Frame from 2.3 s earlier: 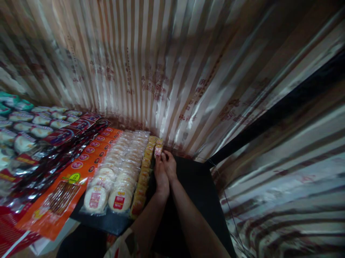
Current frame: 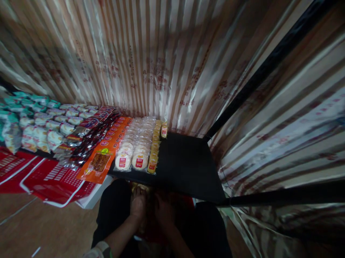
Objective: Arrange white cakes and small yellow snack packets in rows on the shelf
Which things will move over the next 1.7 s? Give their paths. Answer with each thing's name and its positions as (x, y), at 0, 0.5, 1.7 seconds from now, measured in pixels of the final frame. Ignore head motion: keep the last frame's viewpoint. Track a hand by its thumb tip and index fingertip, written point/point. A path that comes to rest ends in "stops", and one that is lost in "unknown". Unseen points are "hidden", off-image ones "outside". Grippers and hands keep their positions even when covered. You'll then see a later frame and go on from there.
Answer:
left hand: (141, 197)/(144, 191) (150, 196)/(153, 197) (169, 181)/(171, 176)
right hand: (159, 201)/(153, 193) (159, 203)/(153, 195) (175, 183)/(175, 175)

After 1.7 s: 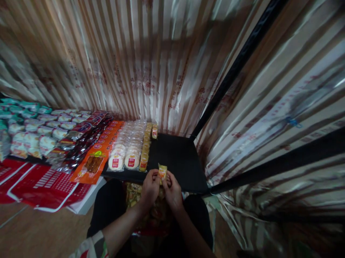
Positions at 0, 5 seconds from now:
small yellow snack packet: (162, 173) (154, 134)
left hand: (158, 176)/(159, 172) (167, 184)/(166, 173)

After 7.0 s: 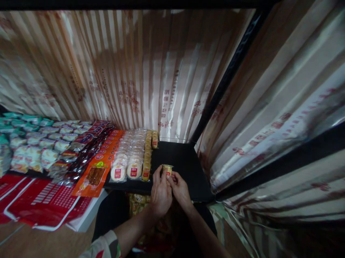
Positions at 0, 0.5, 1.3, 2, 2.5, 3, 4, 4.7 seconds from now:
small yellow snack packet: (168, 171) (168, 166) (168, 164) (165, 160) (159, 150) (155, 145) stops
left hand: (167, 182)/(167, 169) (163, 173)/(163, 170) (168, 170)/(166, 163) (166, 173)/(165, 162) (165, 165)/(160, 155) (160, 151)/(158, 147) (160, 152)/(157, 148) (160, 181)/(161, 173)
right hand: (168, 176)/(167, 175) (167, 169)/(169, 165) (173, 169)/(171, 167) (167, 160)/(168, 160) (161, 150)/(162, 148) (157, 146)/(157, 143) (159, 148)/(158, 145) (160, 174)/(159, 170)

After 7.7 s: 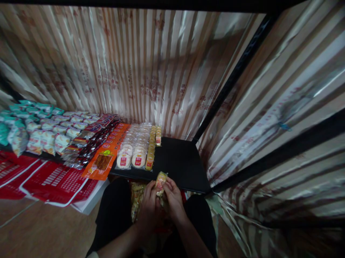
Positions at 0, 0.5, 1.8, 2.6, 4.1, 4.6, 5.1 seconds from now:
small yellow snack packet: (161, 182) (167, 166) (158, 142) (158, 145) stops
left hand: (156, 196)/(160, 188) (166, 182)/(167, 171) (162, 147)/(159, 144) (165, 153)/(161, 151) unknown
right hand: (162, 182)/(163, 177) (168, 168)/(171, 164) (159, 143)/(159, 140) (159, 157)/(157, 151) (168, 191)/(167, 193) (161, 186)/(162, 183) (165, 194)/(160, 194)

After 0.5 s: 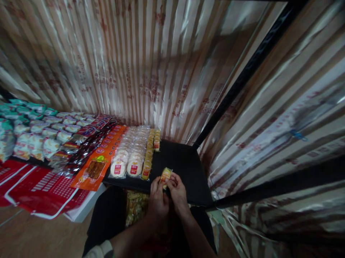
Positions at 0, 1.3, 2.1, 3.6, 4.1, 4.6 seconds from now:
small yellow snack packet: (165, 176) (156, 147) (157, 150) stops
left hand: (163, 195)/(165, 182) (160, 154)/(158, 150) (163, 161)/(160, 157) unknown
right hand: (166, 179)/(169, 174) (157, 148)/(158, 145) (156, 164)/(155, 158) (166, 202)/(164, 204) (159, 195)/(160, 192) (162, 204)/(157, 204)

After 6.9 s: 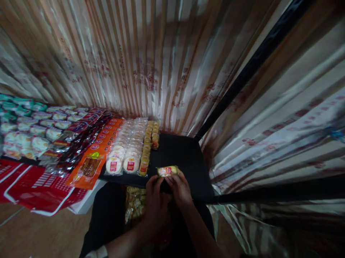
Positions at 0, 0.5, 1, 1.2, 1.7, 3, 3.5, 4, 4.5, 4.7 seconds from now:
small yellow snack packet: (168, 171) (166, 166) (162, 152) (158, 149) (155, 146) stops
left hand: (161, 193)/(162, 179) (163, 177)/(163, 167) (164, 168)/(163, 158) (163, 167)/(160, 159) (160, 160)/(157, 152) (162, 159)/(159, 153) (163, 183)/(164, 173) (148, 217)/(151, 207) (149, 209)/(154, 201) (160, 210)/(162, 198)
right hand: (172, 172)/(174, 167) (169, 171)/(169, 170) (162, 156)/(163, 153) (159, 153)/(159, 151) (157, 151)/(158, 147) (159, 154)/(159, 150) (163, 176)/(160, 169) (157, 213)/(152, 204) (165, 201)/(167, 194) (169, 199)/(166, 197)

